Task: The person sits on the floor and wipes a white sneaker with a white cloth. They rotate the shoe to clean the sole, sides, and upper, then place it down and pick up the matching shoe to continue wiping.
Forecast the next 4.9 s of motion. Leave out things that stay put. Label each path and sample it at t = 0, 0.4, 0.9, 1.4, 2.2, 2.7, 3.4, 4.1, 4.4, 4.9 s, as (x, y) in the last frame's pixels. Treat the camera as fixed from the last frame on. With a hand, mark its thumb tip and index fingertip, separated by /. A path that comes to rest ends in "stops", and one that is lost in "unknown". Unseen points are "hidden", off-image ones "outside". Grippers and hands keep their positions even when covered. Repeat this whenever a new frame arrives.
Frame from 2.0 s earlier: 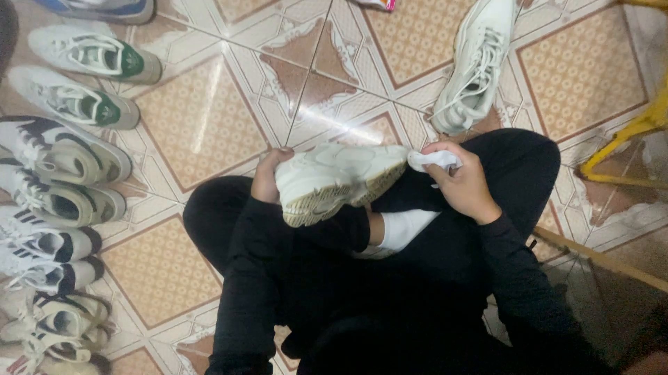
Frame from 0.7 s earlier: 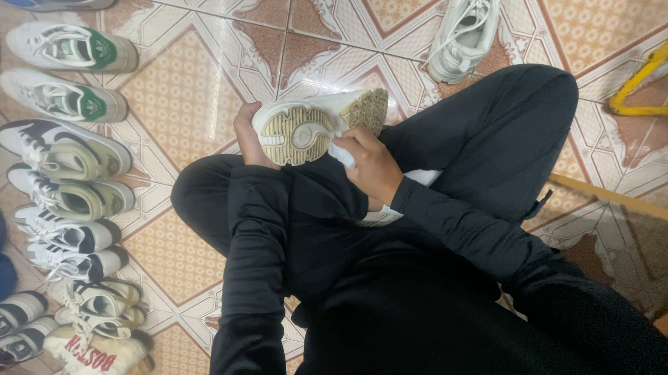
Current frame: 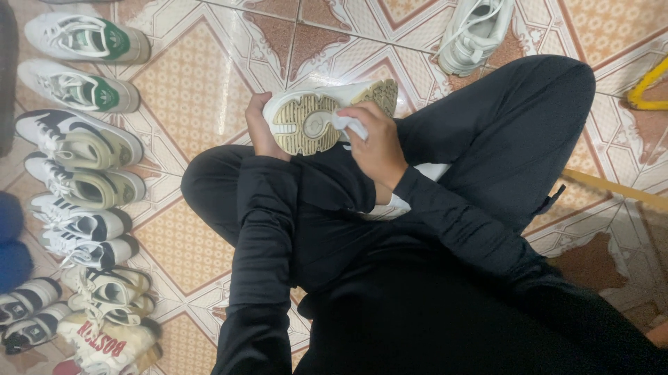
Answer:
white chunky sneaker: (326, 115) (321, 114) (323, 115) (323, 115) (340, 118) (340, 115) (342, 115) (339, 115) stops
white wiping cloth: (350, 125) (326, 139) (352, 134) (325, 147) (412, 84) (374, 125) (405, 72) (369, 125) (357, 149) (368, 142)
left hand: (273, 96)/(289, 99) (272, 95)/(287, 100) (269, 94)/(286, 99) (275, 96)/(291, 101) (306, 119)/(287, 128) (297, 114)/(291, 119) stops
right hand: (348, 125)/(337, 113) (333, 133)/(312, 131) (355, 128)/(340, 121) (323, 136)/(305, 136) (408, 86)/(401, 74) (377, 127)/(363, 115) (409, 74)/(398, 63) (366, 116)/(349, 115) (353, 132)/(332, 138) (363, 136)/(348, 132)

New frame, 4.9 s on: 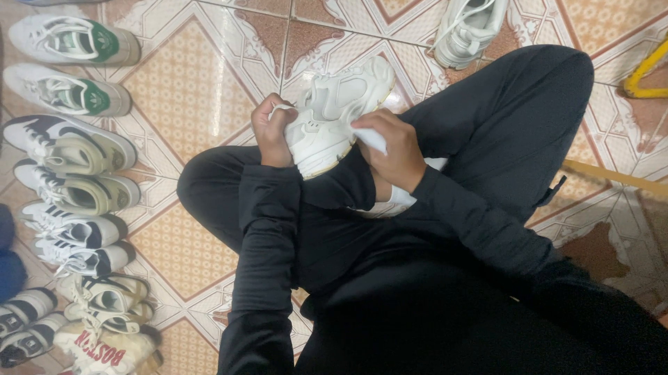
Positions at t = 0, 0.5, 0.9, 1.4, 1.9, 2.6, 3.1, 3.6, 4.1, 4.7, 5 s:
white chunky sneaker: (336, 112) (339, 113) (341, 113) (343, 109) (371, 91) (329, 99) (313, 106) (305, 106) (293, 109) (293, 103) (291, 100)
white wiping cloth: (369, 138) (362, 143) (350, 173) (324, 172) (411, 109) (381, 120) (363, 125) (383, 113) (368, 107) (376, 106) (355, 101)
left hand: (293, 110)/(288, 117) (299, 114)/(295, 120) (297, 113)/(293, 122) (298, 115)/(298, 131) (331, 99)/(338, 111) (273, 111)/(279, 108) (253, 119)/(258, 119) (248, 127)/(244, 124) (229, 123)/(230, 127) (227, 106)/(230, 112) (225, 109)/(226, 106)
right hand: (364, 132)/(349, 128) (362, 132)/(341, 134) (346, 161)/(326, 162) (323, 184)/(321, 186) (406, 79)/(392, 72) (380, 98)/(358, 100) (359, 111)/(348, 107) (379, 112)/(375, 99) (367, 109)/(359, 91) (376, 108)/(374, 94) (358, 98)/(350, 86)

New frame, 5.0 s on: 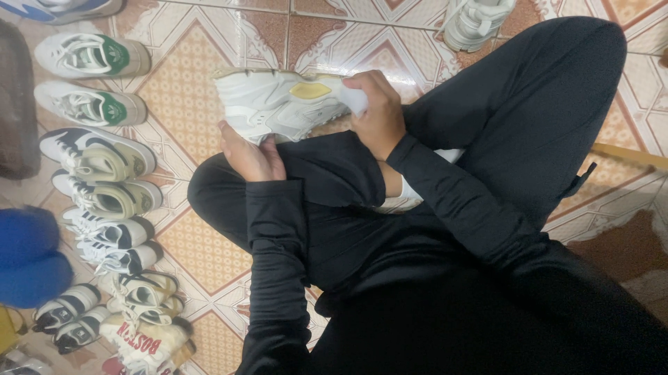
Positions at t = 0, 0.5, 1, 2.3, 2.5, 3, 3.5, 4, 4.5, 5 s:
white chunky sneaker: (290, 102) (293, 118) (364, 118) (321, 173) (326, 181) (315, 177) (313, 177) (303, 176) (306, 168) (304, 164)
white wiping cloth: (353, 99) (320, 130) (407, 140) (378, 149) (390, 130) (361, 147) (359, 199) (345, 166) (355, 192) (356, 183)
left hand: (224, 116)/(227, 112) (249, 148)/(260, 151) (338, 147)/(332, 165) (303, 201)/(286, 209) (307, 221)/(286, 226) (278, 200)/(266, 208) (272, 197)/(261, 201) (256, 183)/(251, 190) (252, 173)/(252, 185) (255, 173)/(261, 182)
right hand: (356, 96)/(346, 85) (315, 109)/(304, 109) (394, 116)/(385, 111) (359, 147)/(360, 141) (369, 126)/(369, 117) (353, 148)/(343, 139) (352, 198)/(341, 190) (338, 166)/(330, 155) (343, 187)/(340, 180) (345, 177)/(345, 172)

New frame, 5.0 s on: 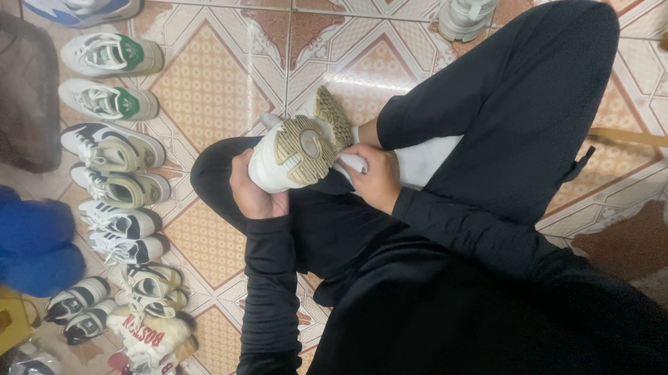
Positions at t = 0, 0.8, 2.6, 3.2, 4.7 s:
white chunky sneaker: (301, 144) (302, 151) (327, 143) (366, 155) (394, 151)
white wiping cloth: (352, 164) (348, 134) (340, 117) (412, 76) (430, 94)
left hand: (253, 151)/(259, 159) (258, 161)/(266, 163) (318, 142)/(303, 152) (390, 214)/(365, 185) (429, 223)/(431, 193)
right hand: (341, 158)/(341, 153) (336, 133)/(332, 126) (335, 122)/(332, 111) (409, 83)/(400, 70) (422, 94)/(413, 83)

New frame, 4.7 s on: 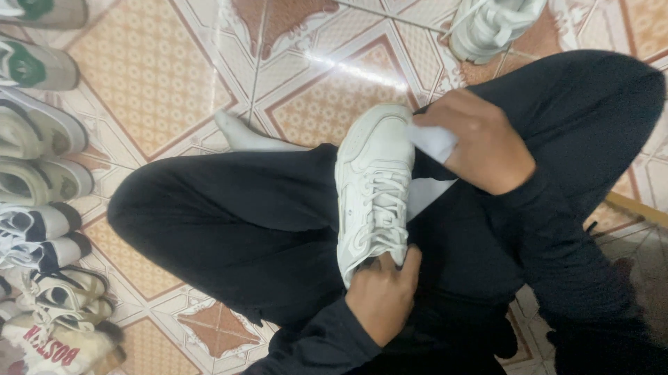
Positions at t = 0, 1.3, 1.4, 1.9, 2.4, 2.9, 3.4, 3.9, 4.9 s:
white chunky sneaker: (376, 192) (373, 191) (374, 192) (363, 206) (371, 213) (372, 204) (382, 201) (393, 198) (342, 217)
white wiping cloth: (431, 141) (408, 120) (429, 129) (423, 186) (360, 136) (346, 223) (355, 249) (363, 253) (380, 200)
left hand: (406, 284)/(413, 251) (402, 274)/(406, 258) (401, 275)/(404, 263) (384, 290)/(392, 276) (396, 287)/(402, 274) (397, 287)/(404, 270) (398, 284)/(411, 274) (422, 274)/(429, 282) (349, 283)/(334, 265)
right hand: (421, 138)/(413, 123) (412, 116)/(394, 103) (422, 131)/(408, 119) (412, 178)/(409, 167) (354, 151)/(352, 131) (357, 205)/(334, 218) (359, 237)/(356, 250) (374, 239)/(356, 253) (369, 191)/(358, 187)

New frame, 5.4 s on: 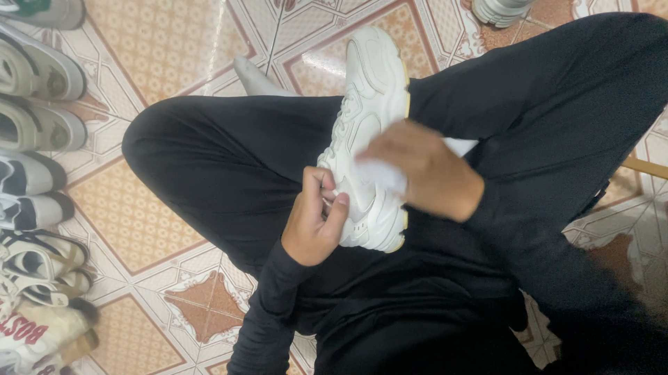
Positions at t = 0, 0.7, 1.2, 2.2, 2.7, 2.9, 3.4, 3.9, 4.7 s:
white chunky sneaker: (369, 140) (368, 143) (366, 139) (358, 125) (360, 119) (357, 121) (375, 109) (425, 79) outside
white wiping cloth: (382, 175) (391, 94) (404, 138) (378, 137) (413, 179) (393, 130) (428, 121) (478, 5) outside
left hand: (339, 193)/(332, 191) (348, 192)/(327, 174) (339, 185)/(319, 172) (326, 169)/(312, 155) (331, 165)/(313, 150) (332, 155)/(315, 144) (359, 116)/(342, 114) (398, 37)/(351, 32) outside
right hand: (367, 165)/(358, 163) (373, 90)/(374, 80) (390, 145)/(380, 130) (390, 145)/(372, 125) (383, 221)/(376, 212) (412, 153)/(384, 148) (455, 142)/(416, 131) (522, 40)/(469, 35) (425, 6)/(389, 6)

